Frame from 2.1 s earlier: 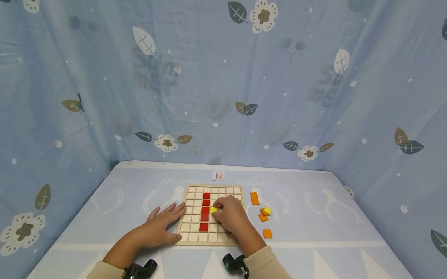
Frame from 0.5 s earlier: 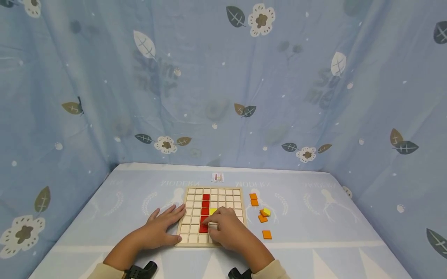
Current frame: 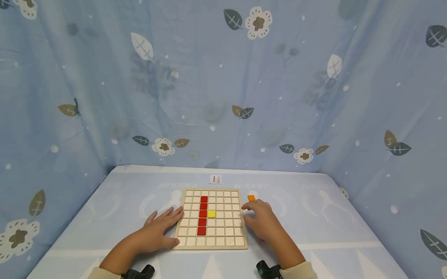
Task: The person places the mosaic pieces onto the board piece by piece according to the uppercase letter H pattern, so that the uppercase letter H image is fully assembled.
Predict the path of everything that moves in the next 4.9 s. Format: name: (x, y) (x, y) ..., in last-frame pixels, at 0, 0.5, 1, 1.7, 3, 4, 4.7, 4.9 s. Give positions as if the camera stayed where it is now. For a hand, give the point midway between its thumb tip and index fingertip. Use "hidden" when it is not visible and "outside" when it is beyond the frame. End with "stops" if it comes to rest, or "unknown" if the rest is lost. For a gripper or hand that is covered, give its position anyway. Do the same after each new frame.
yellow square tile: (265, 212) (265, 212) (265, 212) (266, 210) (222, 208) (219, 212) stops
right hand: (240, 213) (263, 211) (263, 214) (262, 213) (218, 210) (215, 215) (218, 212) (227, 205)

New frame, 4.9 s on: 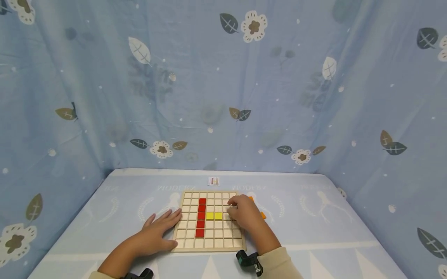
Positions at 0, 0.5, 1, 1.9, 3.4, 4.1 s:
orange square tile: (251, 205) (251, 205) (251, 204) (238, 197) (226, 200) (226, 201)
right hand: (226, 207) (247, 203) (249, 206) (235, 199) (223, 201) (233, 196)

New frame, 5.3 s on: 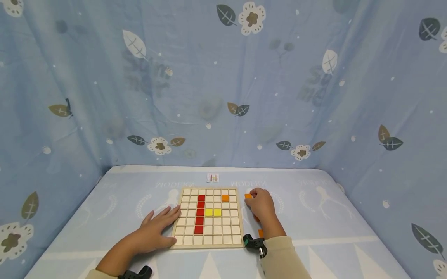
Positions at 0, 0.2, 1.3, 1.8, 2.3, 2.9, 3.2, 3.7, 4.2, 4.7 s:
orange square tile: (249, 196) (249, 196) (227, 202) (227, 202) stops
right hand: (245, 197) (246, 198) (223, 202) (222, 204) (223, 206) (235, 201) (251, 208) (258, 212) stops

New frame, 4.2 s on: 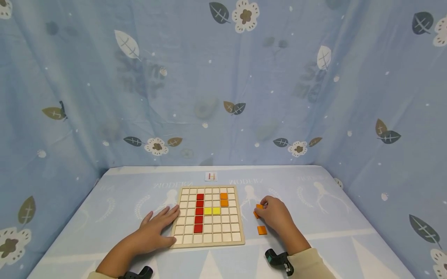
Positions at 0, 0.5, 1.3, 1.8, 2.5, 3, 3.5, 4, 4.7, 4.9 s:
orange square tile: (259, 207) (260, 206) (227, 205) (226, 209) stops
right hand: (256, 209) (256, 208) (222, 208) (222, 212) (220, 213) (221, 213) (222, 210) (252, 211) (259, 217) (259, 217)

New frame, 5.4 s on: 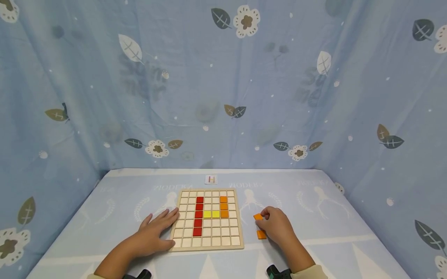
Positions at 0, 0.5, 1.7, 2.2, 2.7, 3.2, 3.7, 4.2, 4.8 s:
orange square tile: (258, 217) (259, 218) (225, 220) stops
right hand: (257, 220) (258, 221) (223, 222) (224, 223) (224, 224) (225, 220) (250, 228) (255, 236) (257, 236)

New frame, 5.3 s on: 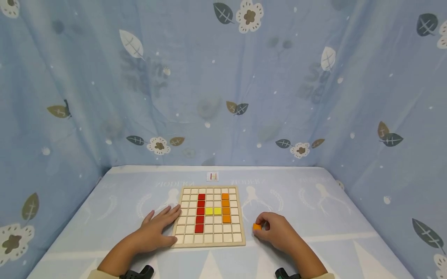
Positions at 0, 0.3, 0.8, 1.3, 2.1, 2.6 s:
orange square tile: (257, 227) (238, 223) (227, 224) stops
right hand: (251, 230) (233, 227) (221, 227) (221, 228) (223, 230) (219, 203)

